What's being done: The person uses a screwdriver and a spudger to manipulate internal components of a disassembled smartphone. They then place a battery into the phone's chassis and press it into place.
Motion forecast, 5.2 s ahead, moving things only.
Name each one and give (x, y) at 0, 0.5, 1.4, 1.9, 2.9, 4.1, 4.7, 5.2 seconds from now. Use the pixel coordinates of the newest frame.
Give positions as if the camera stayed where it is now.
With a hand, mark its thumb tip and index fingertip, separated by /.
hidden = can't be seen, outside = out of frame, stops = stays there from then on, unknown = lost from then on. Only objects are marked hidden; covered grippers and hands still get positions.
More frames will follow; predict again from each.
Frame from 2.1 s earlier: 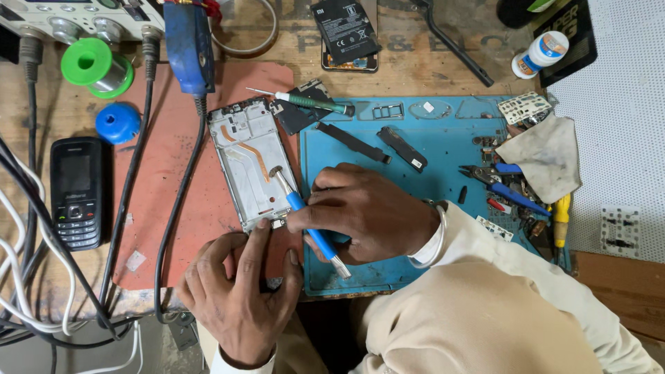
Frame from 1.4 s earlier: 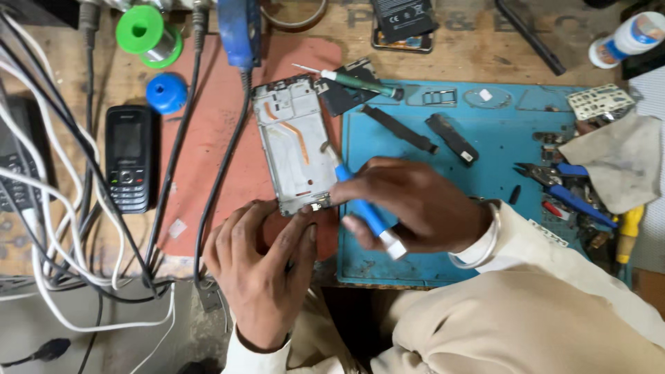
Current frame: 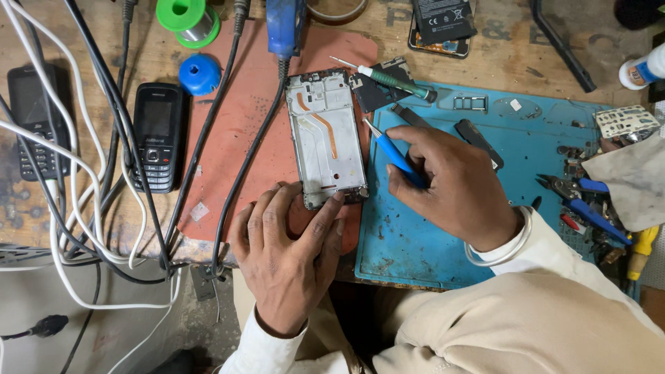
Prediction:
blue-handled metal spudger: (396, 155) (402, 169) (381, 154) stops
black Mi phone battery: (444, 16) (444, 16) (454, 4) (382, 80) (337, 142) (336, 149) stops
left hand: (335, 221)/(337, 196) (337, 219)/(340, 190) (342, 218)/(342, 192) (345, 218)/(341, 189) (344, 218)/(322, 191) (351, 219)/(328, 201) (351, 220)/(328, 186) (351, 222)/(330, 184)
right hand: (389, 173)/(394, 130) (399, 149)/(414, 112) outside (415, 83)/(411, 66) (359, 149)/(352, 96) (356, 170)/(345, 114) (361, 174)/(352, 143) (372, 132)/(375, 109)

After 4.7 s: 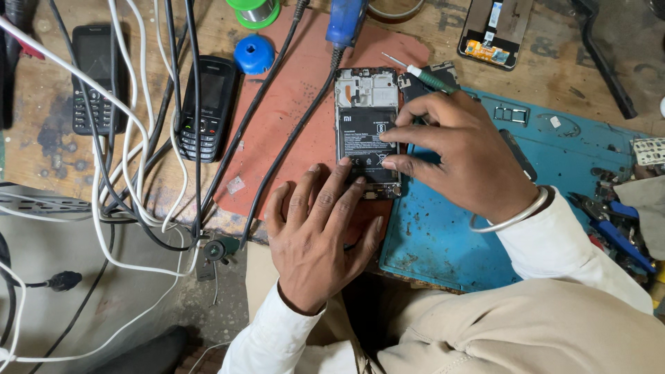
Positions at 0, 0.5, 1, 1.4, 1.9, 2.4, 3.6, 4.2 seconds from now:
blue-handled metal spudger: (426, 154) (426, 154) (426, 154) (426, 154) (455, 164) (453, 169) (449, 173) (449, 173)
black flex ribbon cable: (454, 128) (454, 128) (454, 128) (454, 128) (454, 128) (454, 128) (467, 142) (465, 143)
left hand: (374, 216)/(357, 179) (374, 218)/(360, 177) (376, 217)/(360, 169) (374, 217)/(359, 172) (379, 223)/(359, 172) (382, 232)/(372, 194) (378, 227)/(359, 181) (374, 222)/(359, 184)
right hand: (390, 172)/(386, 140) (408, 132)/(414, 110) (395, 155)/(397, 133) (396, 146)/(401, 124) (436, 171)/(471, 163) (443, 167)/(472, 165) (472, 160)/(480, 128) (456, 141)/(464, 108)

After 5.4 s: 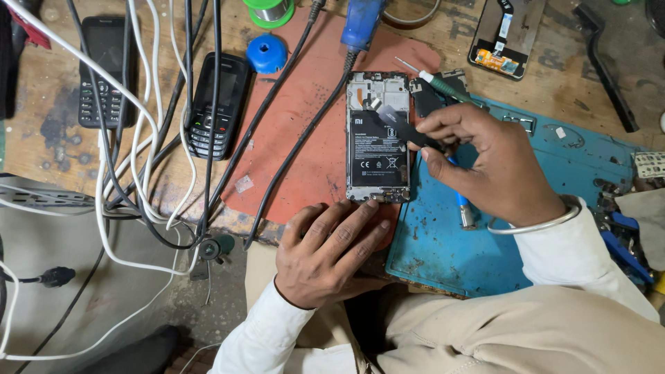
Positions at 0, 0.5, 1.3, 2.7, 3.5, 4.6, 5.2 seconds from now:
blue-handled metal spudger: (458, 182) (458, 182) (458, 182) (458, 182) (458, 182) (455, 177) (441, 170)
black flex ribbon cable: (409, 130) (404, 148) (430, 146) (393, 148) (394, 145) (399, 115) (399, 115)
left hand: (390, 270)/(383, 216) (394, 272)/(385, 216) (382, 229)/(372, 200) (400, 242)/(384, 190) (390, 233)/(368, 196) (390, 233)/(380, 196) (382, 272)/(378, 201)
right hand: (422, 161)/(423, 129) (429, 154)/(423, 133) (439, 123)/(439, 101) (408, 138)/(400, 117) (396, 194)/(389, 167) (440, 189)/(487, 188) (411, 193)/(408, 179)

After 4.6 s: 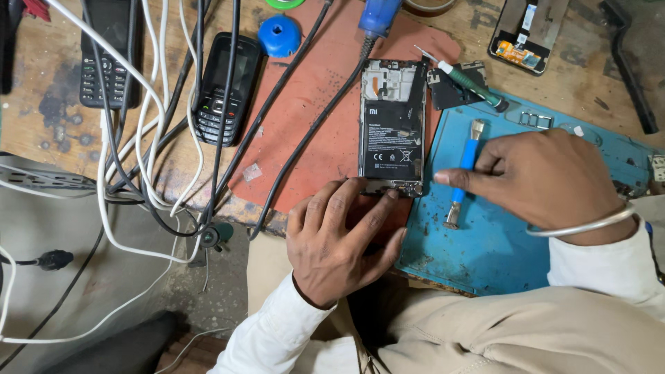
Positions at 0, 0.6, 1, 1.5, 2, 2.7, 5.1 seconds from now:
blue-handled metal spudger: (464, 173) (454, 165) (454, 176) (453, 175) (452, 170) (470, 160) (480, 157)
left hand: (397, 228)/(389, 190) (387, 267)/(386, 195) (374, 243)/(387, 193) (377, 240)/(388, 191) (377, 241)/(389, 192) (374, 234)/(389, 187) unknown
right hand: (448, 185)/(496, 185) (421, 188)/(417, 174) (413, 192)/(413, 178) (412, 194)/(408, 180) (410, 194)/(415, 185) (413, 173)/(415, 165) (433, 166)/(428, 155)

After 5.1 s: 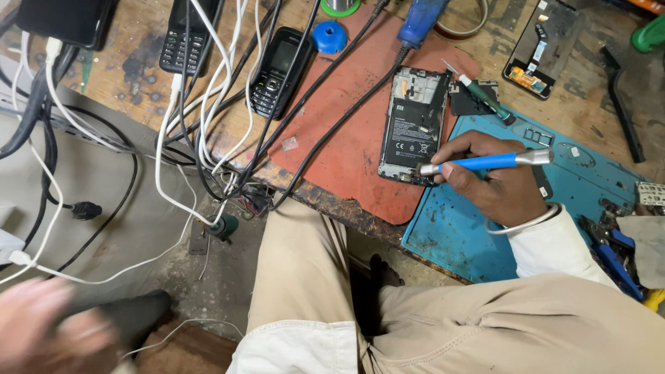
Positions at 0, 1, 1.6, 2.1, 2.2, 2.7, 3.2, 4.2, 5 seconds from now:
blue-handled metal spudger: (486, 162) (480, 188) (477, 189) (479, 188) (466, 189) (467, 184) (470, 176) (485, 179) (472, 170)
right hand: (444, 168)/(440, 161) (429, 192)/(435, 183) (427, 192)/(433, 186) (430, 189)/(431, 184) (430, 190)/(430, 183) (427, 189)/(427, 183) (427, 184)/(429, 182) (430, 188)/(435, 175) (427, 189)/(430, 177)

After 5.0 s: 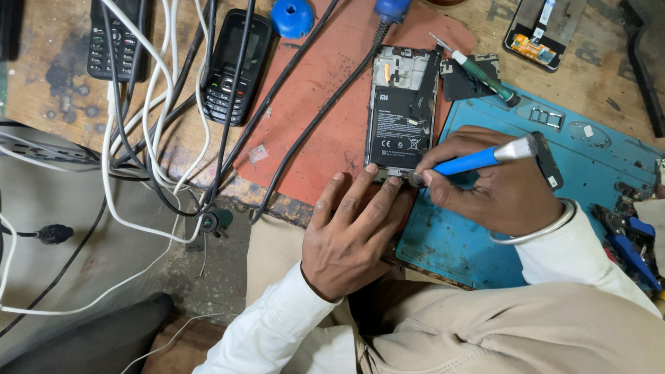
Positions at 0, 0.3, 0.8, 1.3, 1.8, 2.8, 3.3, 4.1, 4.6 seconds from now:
blue-handled metal spudger: (472, 161) (473, 160) (467, 165) (475, 169) (478, 164) (463, 173) (456, 175) (458, 165) (452, 171)
right hand: (422, 185)/(424, 170) (420, 184)/(422, 171) (423, 189)/(428, 183) (424, 188)/(429, 183) (424, 181)/(430, 175) (423, 183)/(428, 176) (418, 183)/(423, 176) (419, 186)/(426, 180) (413, 189)/(419, 181)

